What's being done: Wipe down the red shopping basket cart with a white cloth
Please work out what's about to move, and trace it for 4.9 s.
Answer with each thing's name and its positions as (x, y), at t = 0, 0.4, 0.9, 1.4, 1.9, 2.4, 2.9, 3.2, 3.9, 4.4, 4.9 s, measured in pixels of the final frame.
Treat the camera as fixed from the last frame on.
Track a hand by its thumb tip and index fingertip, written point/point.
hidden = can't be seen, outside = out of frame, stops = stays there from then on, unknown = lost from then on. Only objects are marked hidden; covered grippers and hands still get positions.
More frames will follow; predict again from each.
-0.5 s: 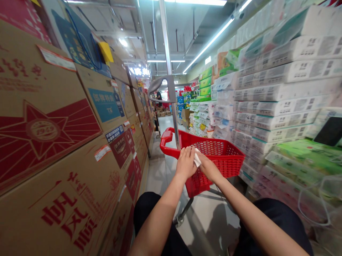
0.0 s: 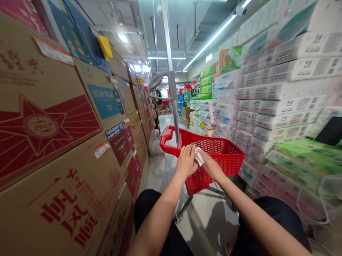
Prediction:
white cloth: (199, 156) (197, 157) (198, 157) (198, 158) (199, 156) (201, 158) (203, 157) (206, 157) (202, 158) stops
left hand: (195, 162)/(195, 146) (194, 162)/(196, 145) (195, 163)/(196, 145) (196, 163)/(197, 146) (196, 164)/(197, 150) (196, 166)/(197, 151) (200, 167)/(198, 151) (200, 167)/(197, 151) (197, 168)/(196, 152) (197, 169)/(197, 152) (197, 169)/(199, 153)
right hand: (204, 162)/(195, 150) (201, 162)/(192, 150) (202, 163)/(194, 151) (202, 163)/(194, 150) (204, 162)/(196, 150) (208, 164)/(199, 152) (209, 164)/(201, 152) (212, 162)/(204, 151) (209, 165)/(200, 153) stops

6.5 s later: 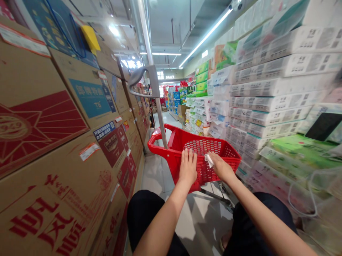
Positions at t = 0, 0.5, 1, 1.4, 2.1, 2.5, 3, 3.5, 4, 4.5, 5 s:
red shopping basket cart: (194, 156) (193, 156) (192, 156) (193, 157) (192, 156) (191, 157) (191, 156) (190, 156) (189, 155) stops
white cloth: (209, 160) (206, 161) (205, 160) (214, 164) (219, 163) (219, 164) (223, 165) (217, 163) (210, 163) (220, 168) (212, 168)
left hand: (197, 170)/(196, 153) (196, 170)/(195, 154) (195, 171)/(194, 154) (202, 171)/(202, 155) (203, 172)/(203, 157) (201, 173)/(202, 158) (198, 172)/(199, 156) (200, 174)/(200, 156) (199, 174)/(199, 157) (200, 173)/(198, 155) (196, 172)/(194, 157)
right hand: (215, 164)/(207, 154) (213, 165)/(204, 154) (212, 164)/(203, 155) (218, 167)/(212, 159) (224, 169)/(216, 158) (226, 170)/(218, 159) (227, 170)/(221, 161) (222, 166)/(215, 160) (216, 168)/(209, 158) (224, 171)/(220, 164) (220, 176)/(213, 163)

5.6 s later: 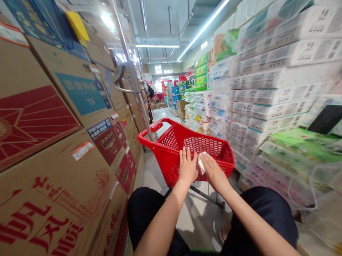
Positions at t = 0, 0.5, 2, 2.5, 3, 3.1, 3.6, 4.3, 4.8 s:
white cloth: (202, 163) (210, 165) (214, 163) (220, 162) (221, 170) (217, 172) (213, 172) (214, 172) (216, 161)
left hand: (197, 169)/(196, 153) (199, 171)/(198, 153) (199, 170)/(199, 153) (200, 170)/(199, 153) (195, 169)/(196, 152) (201, 173)/(203, 155) (200, 177)/(202, 160) (199, 178)/(205, 161) (198, 176)/(201, 158)
right hand: (209, 168)/(201, 156) (217, 170)/(210, 156) (218, 168)/(212, 155) (225, 168)/(218, 157) (227, 177)/(220, 162) (225, 180)/(216, 164) (220, 181)/(211, 166) (220, 180)/(210, 167) (220, 162)/(213, 158)

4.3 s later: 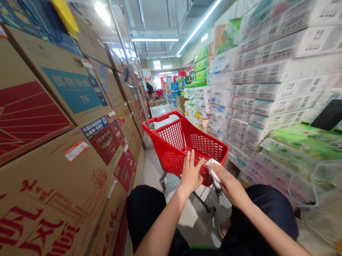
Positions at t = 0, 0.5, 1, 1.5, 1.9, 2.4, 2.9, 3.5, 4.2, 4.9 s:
white cloth: (213, 171) (216, 158) (212, 162) (204, 165) (202, 168) (201, 167) (204, 166) (202, 167) (210, 161) (207, 162)
left hand: (198, 176)/(205, 159) (197, 174)/(200, 156) (196, 171)/(197, 152) (195, 171)/(198, 153) (198, 171)/(198, 154) (198, 171)/(197, 154) (199, 172)/(199, 155) (198, 173)/(198, 157) (189, 171)/(192, 155) (191, 172)/(193, 158)
right hand: (220, 178)/(210, 166) (220, 160)/(213, 155) (217, 169)/(209, 159) (214, 173)/(205, 161) (207, 176)/(198, 163) (208, 175)/(198, 163) (212, 173)/(202, 161) (209, 176)/(200, 162) (215, 165)/(207, 158) (213, 167)/(204, 155)

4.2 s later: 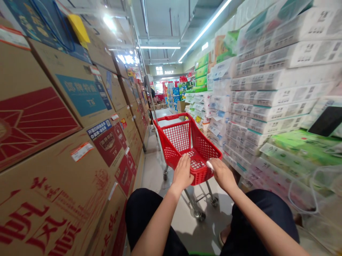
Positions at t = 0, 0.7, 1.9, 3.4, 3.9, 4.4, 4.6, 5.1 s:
white cloth: (209, 165) (207, 165) (206, 165) (199, 160) (195, 175) (195, 175) (197, 165) (196, 170)
left hand: (189, 174)/(192, 158) (191, 176)/(192, 161) (195, 176)/(196, 161) (188, 183)/(190, 164) stops
right hand: (214, 168)/(207, 162) (213, 171)/(204, 159) (212, 172)/(204, 160) (207, 166)/(197, 157) (205, 180)/(191, 172) (206, 183)/(192, 173) (206, 170)/(194, 161) (206, 177)/(193, 168)

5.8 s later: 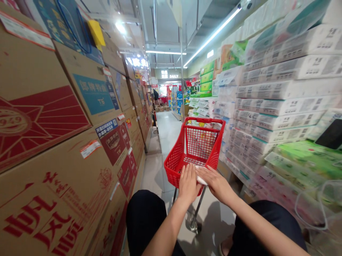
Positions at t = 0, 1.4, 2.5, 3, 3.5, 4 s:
red shopping basket cart: (196, 153) (199, 154) (200, 155) (206, 156) (211, 157) (213, 156)
white cloth: (201, 176) (192, 169) (202, 161) (202, 166) stops
left hand: (202, 181)/(196, 166) (191, 179)/(182, 157) (181, 172)/(181, 159) (181, 173)/(181, 161) (181, 172)/(182, 161) (194, 170)/(192, 160)
right hand: (209, 181)/(195, 170) (200, 176)/(188, 166) (208, 162)/(200, 160) (212, 172)/(199, 163) (212, 175)/(199, 165) (214, 174)/(201, 164)

